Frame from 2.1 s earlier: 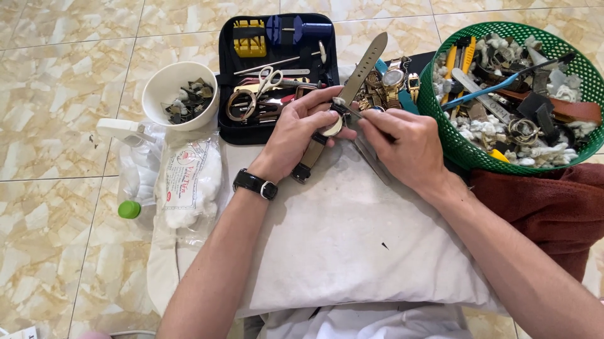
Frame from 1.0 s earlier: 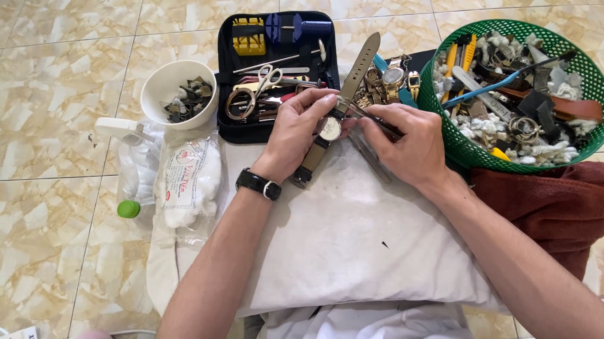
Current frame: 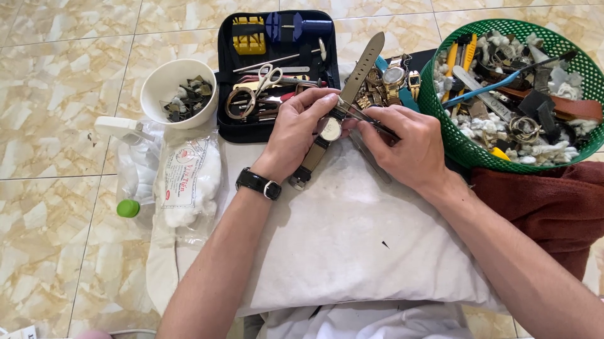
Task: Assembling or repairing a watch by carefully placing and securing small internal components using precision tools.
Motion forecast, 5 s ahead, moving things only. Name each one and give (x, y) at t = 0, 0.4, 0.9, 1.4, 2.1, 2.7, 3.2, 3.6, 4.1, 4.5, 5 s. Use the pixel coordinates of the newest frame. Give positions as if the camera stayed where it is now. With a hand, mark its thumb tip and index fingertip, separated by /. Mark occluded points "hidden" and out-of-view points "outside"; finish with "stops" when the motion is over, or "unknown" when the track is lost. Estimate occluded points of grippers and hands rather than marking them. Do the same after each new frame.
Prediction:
wristwatch with blue dial and black leather strap: (329, 129) (330, 129) (331, 128) (330, 124) (323, 121) (319, 119) (316, 118) (323, 123) (320, 121) stops
metal tweezers with cotton wad: (368, 120) (367, 117) (366, 116) (381, 103) (370, 120) (365, 116) (368, 116) (366, 114) (357, 120) (364, 114) (372, 109)
left hand: (332, 95)/(337, 90) (325, 99)/(330, 96) (334, 93)/(341, 92) (340, 113)/(342, 94) (334, 107)/(338, 84) (320, 102)/(342, 97) (318, 98)/(343, 91) (331, 103)/(345, 90) (324, 101)/(341, 88) (326, 102)/(342, 91) (315, 98)/(331, 90)
right hand: (364, 119)/(363, 112) (364, 118)/(365, 108) (366, 116)/(363, 111) (378, 103)/(374, 96) (367, 115)/(361, 109) (368, 119)/(361, 112) (369, 117)/(363, 108) (368, 116)/(361, 108) (361, 122)/(354, 114) (365, 115)/(359, 108) (372, 110)/(368, 100)

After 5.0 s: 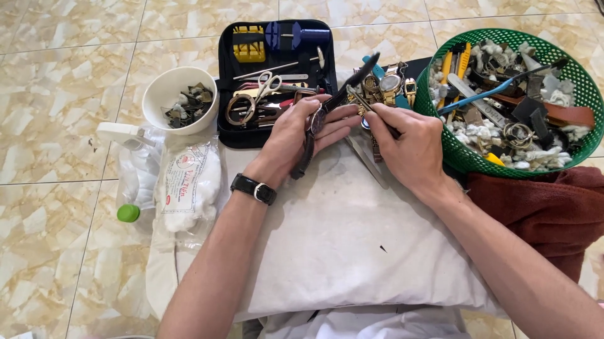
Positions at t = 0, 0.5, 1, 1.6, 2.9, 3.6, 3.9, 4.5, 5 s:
wristwatch with blue dial and black leather strap: (317, 121) (326, 121) (333, 107) (330, 106) (334, 113) (334, 111) (327, 107) (328, 106) (335, 109)
metal tweezers with cotton wad: (372, 111) (374, 107) (362, 118) (364, 124) (358, 127) (360, 126) (365, 117) (362, 122) (363, 117)
left hand: (314, 100)/(330, 92) (327, 113)/(338, 103) (303, 81)/(336, 86) (324, 106)/(330, 84) (316, 100)/(339, 91) (309, 83)/(341, 89) (303, 80)/(336, 87) (298, 79)/(335, 85) (298, 78)/(340, 87)
right hand: (371, 112)/(367, 102) (373, 109)/(370, 100) (363, 121)/(356, 114) (360, 126)/(356, 116) (356, 127)/(350, 120) (360, 123)/(354, 122) (367, 120)/(363, 115) (362, 124)/(360, 119) (361, 119)/(359, 116)

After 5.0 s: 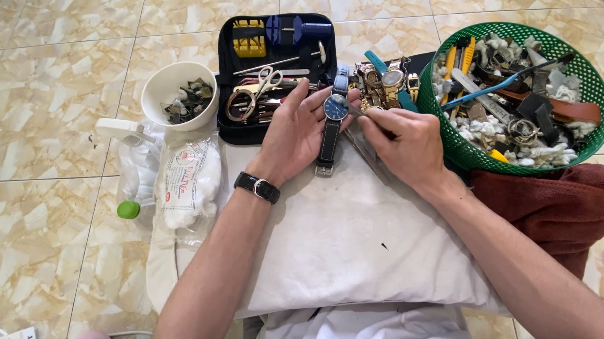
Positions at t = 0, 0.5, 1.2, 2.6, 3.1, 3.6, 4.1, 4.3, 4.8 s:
wristwatch with blue dial and black leather strap: (336, 107) (335, 107) (331, 105) (330, 109) (329, 109) (327, 109) (326, 99) (327, 95) (335, 95)
metal tweezers with cotton wad: (364, 115) (363, 120) (358, 129) (366, 117) (364, 119) (358, 127) (359, 122) stops
left hand: (299, 76)/(342, 85) (301, 75)/(342, 85) (317, 100)/(334, 83) (324, 98)/(337, 91) (323, 96)/(335, 91) (324, 95)/(335, 92) (320, 84)/(332, 79) (318, 90)/(326, 82) (322, 89)/(334, 70)
right hand: (363, 118)/(361, 114) (360, 120)/(357, 116) (358, 129)/(354, 124) (368, 119)/(362, 114) (364, 121)/(359, 117) stops

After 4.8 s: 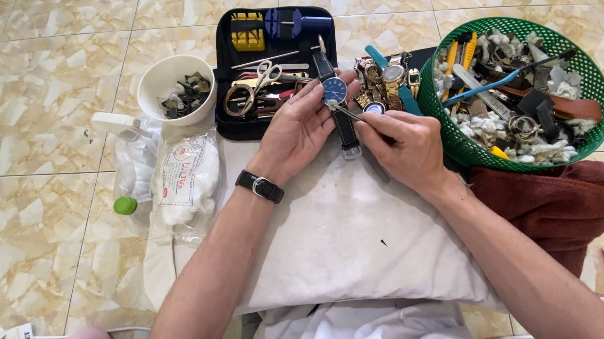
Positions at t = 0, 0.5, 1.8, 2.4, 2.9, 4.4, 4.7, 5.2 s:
wristwatch with blue dial and black leather strap: (334, 91) (334, 90) (335, 91) (336, 95) (339, 99) (327, 91) (334, 96) (333, 105)
metal tweezers with cotton wad: (359, 119) (369, 111) (367, 117) (362, 118) (360, 117) (368, 117) (369, 110) (360, 104)
right hand: (363, 121)/(357, 115) (372, 112)/(366, 109) (367, 118)/(365, 114) (362, 121)/(360, 114) (360, 119)/(356, 112) (368, 117)/(367, 113) (368, 110)/(363, 107) (362, 105)/(360, 99)

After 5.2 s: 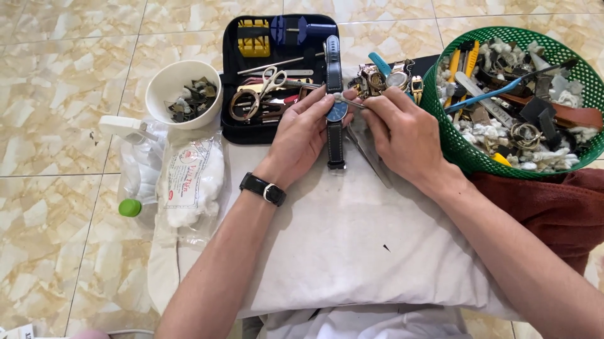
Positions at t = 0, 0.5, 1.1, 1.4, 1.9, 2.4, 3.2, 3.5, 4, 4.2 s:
metal tweezers with cotton wad: (363, 108) (362, 109) (359, 123) (364, 121) (364, 116) (365, 117) (371, 111) stops
left hand: (327, 97)/(334, 80) (325, 99)/(331, 86) (321, 97)/(330, 84) (321, 96)/(331, 84) (323, 96)/(331, 83) (307, 86)/(336, 86) (322, 97)/(330, 80) (319, 98)/(328, 79) (326, 103)/(334, 86) (328, 104)/(339, 90)
right hand: (365, 109)/(362, 103) (365, 108)/(359, 106) (363, 122)/(356, 119) (364, 117)/(358, 117) (366, 115)/(360, 114) (364, 114)/(358, 115) (371, 111)/(368, 108) stops

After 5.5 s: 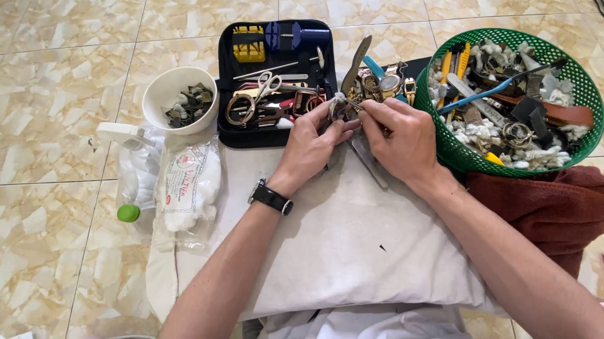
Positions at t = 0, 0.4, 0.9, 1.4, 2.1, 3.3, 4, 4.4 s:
left hand: (341, 120)/(348, 96) (339, 122)/(349, 100) (342, 121)/(351, 99) (341, 122)/(350, 99) (341, 116)/(345, 95) (323, 101)/(336, 91) (314, 96)/(340, 95) (319, 98)/(344, 95)

